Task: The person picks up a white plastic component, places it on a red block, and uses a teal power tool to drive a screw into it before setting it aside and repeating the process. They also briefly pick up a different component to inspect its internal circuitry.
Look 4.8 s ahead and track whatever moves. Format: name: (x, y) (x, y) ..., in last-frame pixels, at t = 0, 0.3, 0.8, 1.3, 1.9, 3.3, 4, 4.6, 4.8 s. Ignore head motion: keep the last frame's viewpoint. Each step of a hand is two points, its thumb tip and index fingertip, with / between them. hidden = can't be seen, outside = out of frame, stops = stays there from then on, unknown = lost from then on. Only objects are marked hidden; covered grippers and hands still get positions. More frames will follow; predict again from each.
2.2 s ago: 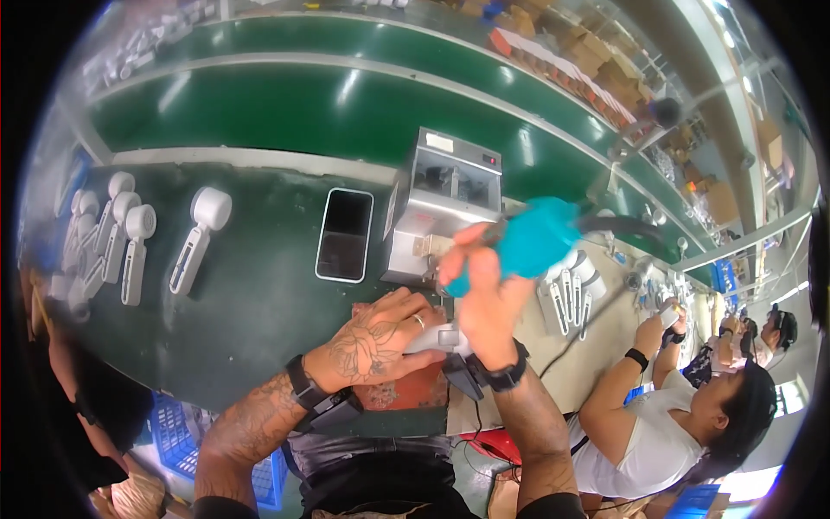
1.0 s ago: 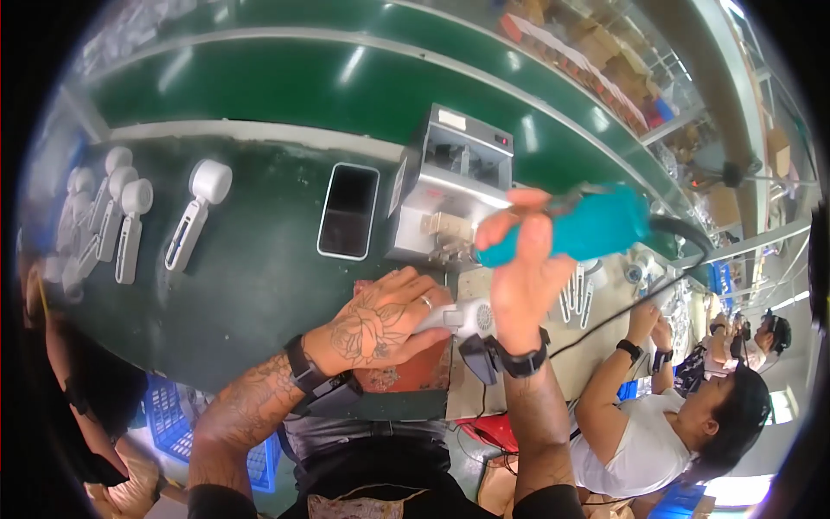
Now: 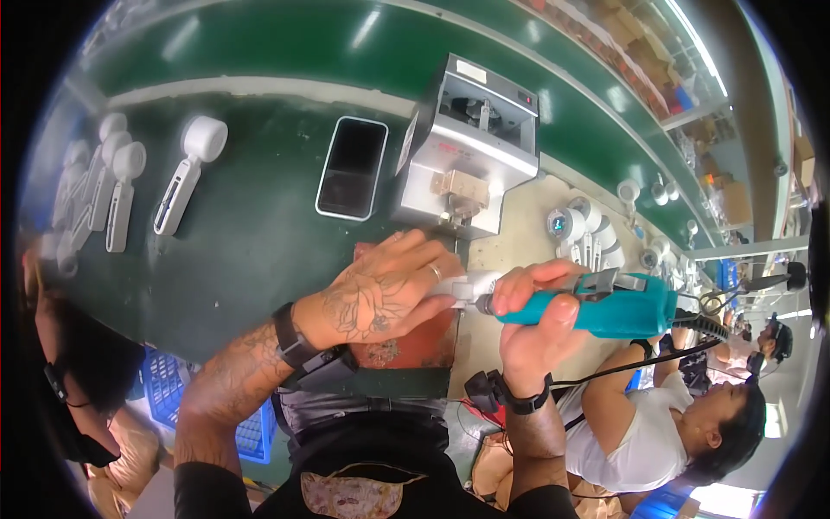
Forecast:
teal electric screwdriver: (590, 306) (586, 304) (615, 393) (607, 403) (577, 413) (618, 210) (610, 261) (580, 265) (567, 261)
white handheld fan body: (456, 288) (456, 288) (414, 310) (193, 175) stops
white handheld fan body: (565, 239) (565, 239) (565, 239) (565, 239) (561, 225) (466, 294) (463, 290) (462, 299) (458, 296)
left hand: (443, 301)/(453, 273) (443, 301)/(456, 269) (383, 333)/(402, 301) (426, 256)/(426, 222) (567, 242)/(545, 220) (453, 313)/(461, 276) (450, 309)/(457, 273) stops
right hand: (573, 308)/(542, 267) (554, 304)/(532, 285) (621, 403)/(581, 358) (590, 421)/(564, 368) (528, 416)/(543, 385) (612, 203)/(560, 167) (590, 258)/(543, 217) (550, 264)/(525, 252) (544, 262)/(521, 249)

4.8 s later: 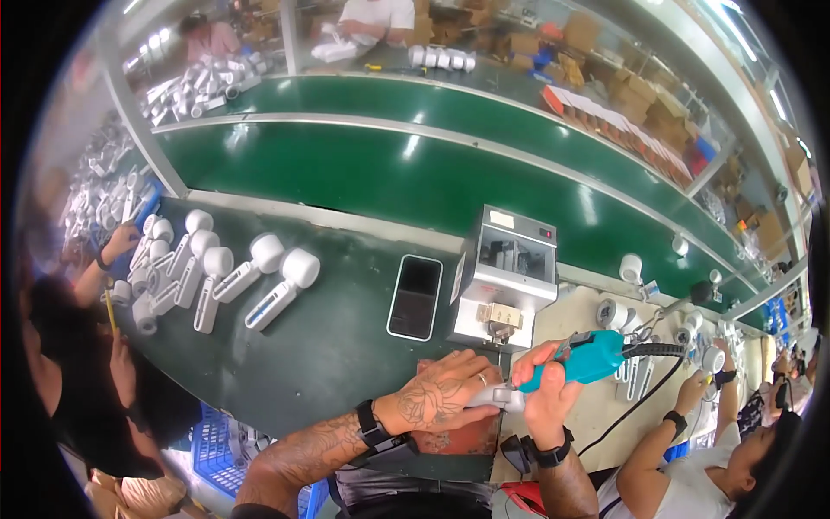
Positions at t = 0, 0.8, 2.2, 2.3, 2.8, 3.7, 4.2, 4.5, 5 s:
teal electric screwdriver: (575, 362) (618, 363) (607, 372) (609, 373) (609, 373) (607, 364) (611, 309) (568, 300) (599, 388)
right hand: (553, 366)/(541, 357) (607, 353)/(607, 332) (594, 363)/(603, 337) (594, 365)/(602, 338) (587, 366)/(599, 340) (592, 358)/(595, 333) (598, 300)/(575, 288) (532, 294)/(524, 290) (574, 394)/(557, 359)

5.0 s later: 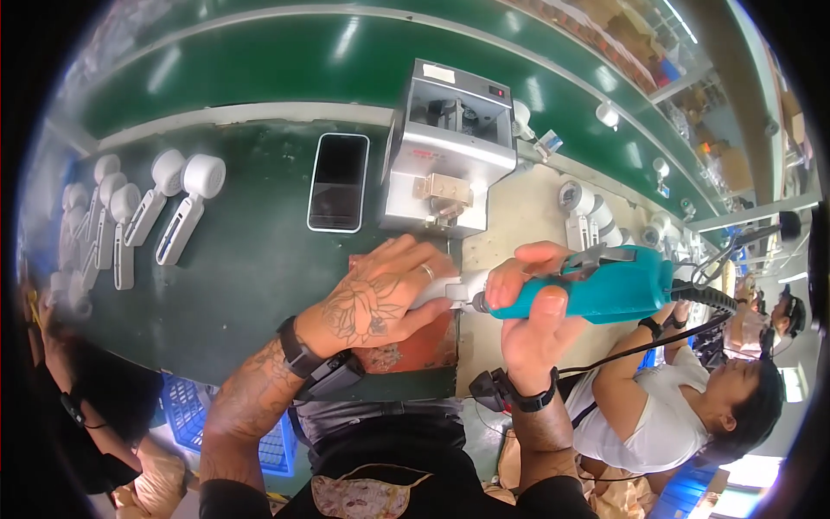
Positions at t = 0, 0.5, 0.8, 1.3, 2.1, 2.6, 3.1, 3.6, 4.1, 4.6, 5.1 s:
teal electric screwdriver: (586, 288) (560, 299) (548, 290) (606, 258) (590, 264) (585, 270) (582, 278) (579, 284) (576, 268) (581, 274) (582, 274)
white handheld fan body: (454, 289) (440, 293) (440, 301) (304, 255) (196, 211) (194, 220) stops
left hand: (438, 304)/(448, 275) (440, 304)/(449, 268) (435, 317)/(448, 282) (302, 282)/(287, 257) (204, 231)/(185, 218) (242, 163)/(220, 120) (268, 156)/(283, 135) (303, 168)/(307, 155) (300, 166)/(306, 153) (304, 178)/(305, 160) (309, 174)/(309, 158)
right hand: (558, 297)/(524, 247) (501, 300)/(494, 283) (512, 292)/(502, 279) (596, 237)/(586, 221) (571, 253)/(560, 230) (564, 260)/(558, 233) (559, 277)/(561, 238) (549, 282)/(559, 242) (541, 262)/(579, 219) (555, 265)/(579, 220) (558, 266)/(574, 223)

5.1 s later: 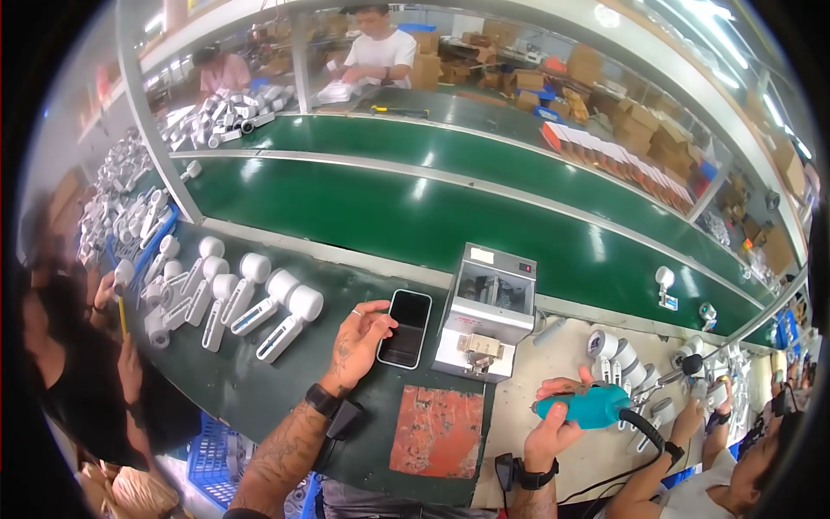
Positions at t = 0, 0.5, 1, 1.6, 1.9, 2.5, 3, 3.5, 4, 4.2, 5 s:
teal electric screwdriver: (586, 407) (583, 408) (583, 408) (582, 409) (583, 410) (578, 408) (579, 412) (572, 390) (591, 478) (602, 482) (595, 474)
white handheld fan body: (602, 356) (602, 356) (602, 356) (602, 356) (602, 356) (602, 356) (602, 356) (602, 356) (602, 356) (602, 356) (546, 419)
left hand: (386, 319)/(388, 305) (387, 318)/(388, 306) (387, 319)/(389, 307) (386, 319)/(389, 307) (389, 319)/(391, 307) (386, 319)/(387, 307) (384, 320)/(386, 308) (372, 313)/(381, 305) (565, 390)/(563, 384) (587, 393)/(567, 387) (541, 429)/(544, 410)
right hand: (561, 402)/(586, 368) (558, 404)/(580, 369) (557, 404)/(579, 369) (556, 404)/(579, 370) (556, 404)/(580, 371) (552, 405)/(577, 371) (551, 407)/(576, 372) (533, 396)/(556, 365) (558, 480)/(578, 447) (565, 486)/(584, 451) (567, 476)/(580, 439)

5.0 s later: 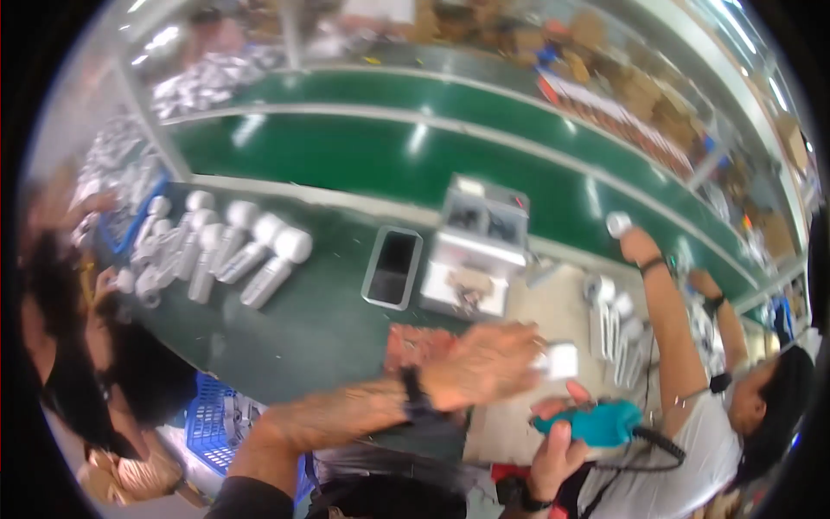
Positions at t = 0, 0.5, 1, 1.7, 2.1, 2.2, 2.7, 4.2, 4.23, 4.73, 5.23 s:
teal electric screwdriver: (591, 424) (599, 416) (593, 349) (547, 261) (531, 258) (523, 264) (548, 332) (542, 358) (542, 359) (542, 359) (590, 471)
white handheld fan body: (538, 362) (477, 377) (470, 371) (458, 363) (451, 366) (452, 362) (458, 364) (457, 360) (458, 360) (458, 360) (369, 311)
left hand: (533, 374)/(536, 353) (466, 388)/(474, 368) (455, 379)/(462, 356) (457, 381)/(468, 345) (457, 386)/(466, 350) (454, 386)/(463, 350) (453, 385)/(463, 348) (452, 375)/(464, 348) (452, 375)/(464, 348) (450, 377)/(463, 346) (354, 334)/(345, 309)
right hand: (561, 424)/(574, 386) (608, 434)/(570, 389) (548, 363)/(531, 322) (518, 256)/(506, 239) (496, 251)/(488, 254) (494, 260)/(487, 263) (511, 333)/(508, 311) (520, 361)/(511, 331) (518, 363)/(509, 333) (502, 359)/(502, 351) (584, 481)/(563, 449)

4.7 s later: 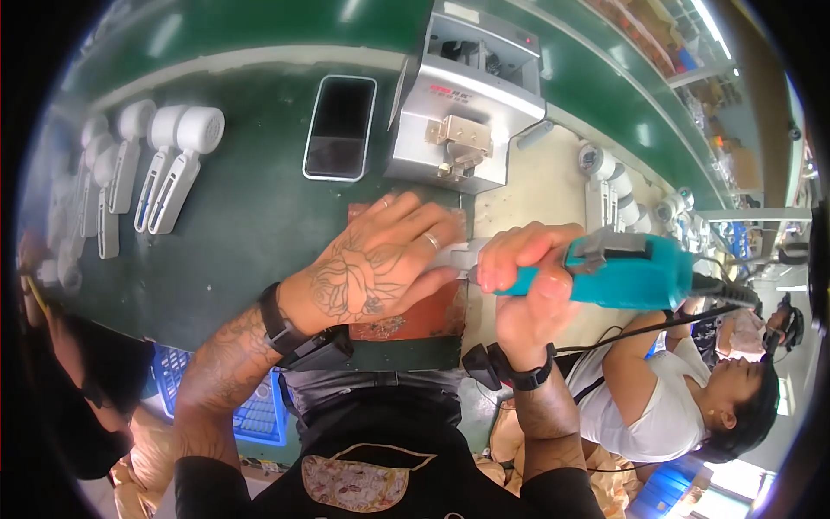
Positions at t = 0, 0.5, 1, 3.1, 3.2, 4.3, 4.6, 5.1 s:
teal electric screwdriver: (599, 272) (631, 407) (626, 398) (620, 140) (609, 130) (588, 216) (584, 206) (578, 125)
white handheld fan body: (458, 258) (316, 195) hidden (196, 177) stops
white handheld fan body: (597, 183) (597, 183) (597, 183) (463, 263) (460, 262) (455, 255) stops
left hand: (440, 276)/(456, 233) (299, 234)/(281, 201) (595, 206)/(574, 196) (454, 286)/(460, 243) (454, 283)/(460, 238) (452, 278)/(456, 232) stops
right hand: (552, 274)/(529, 249) (629, 423)/(597, 375) (614, 422)/(582, 361) (632, 144)/(550, 102) (610, 122)/(539, 94) (580, 232)/(527, 192) (561, 211)/(519, 190) (545, 109)/(513, 101)

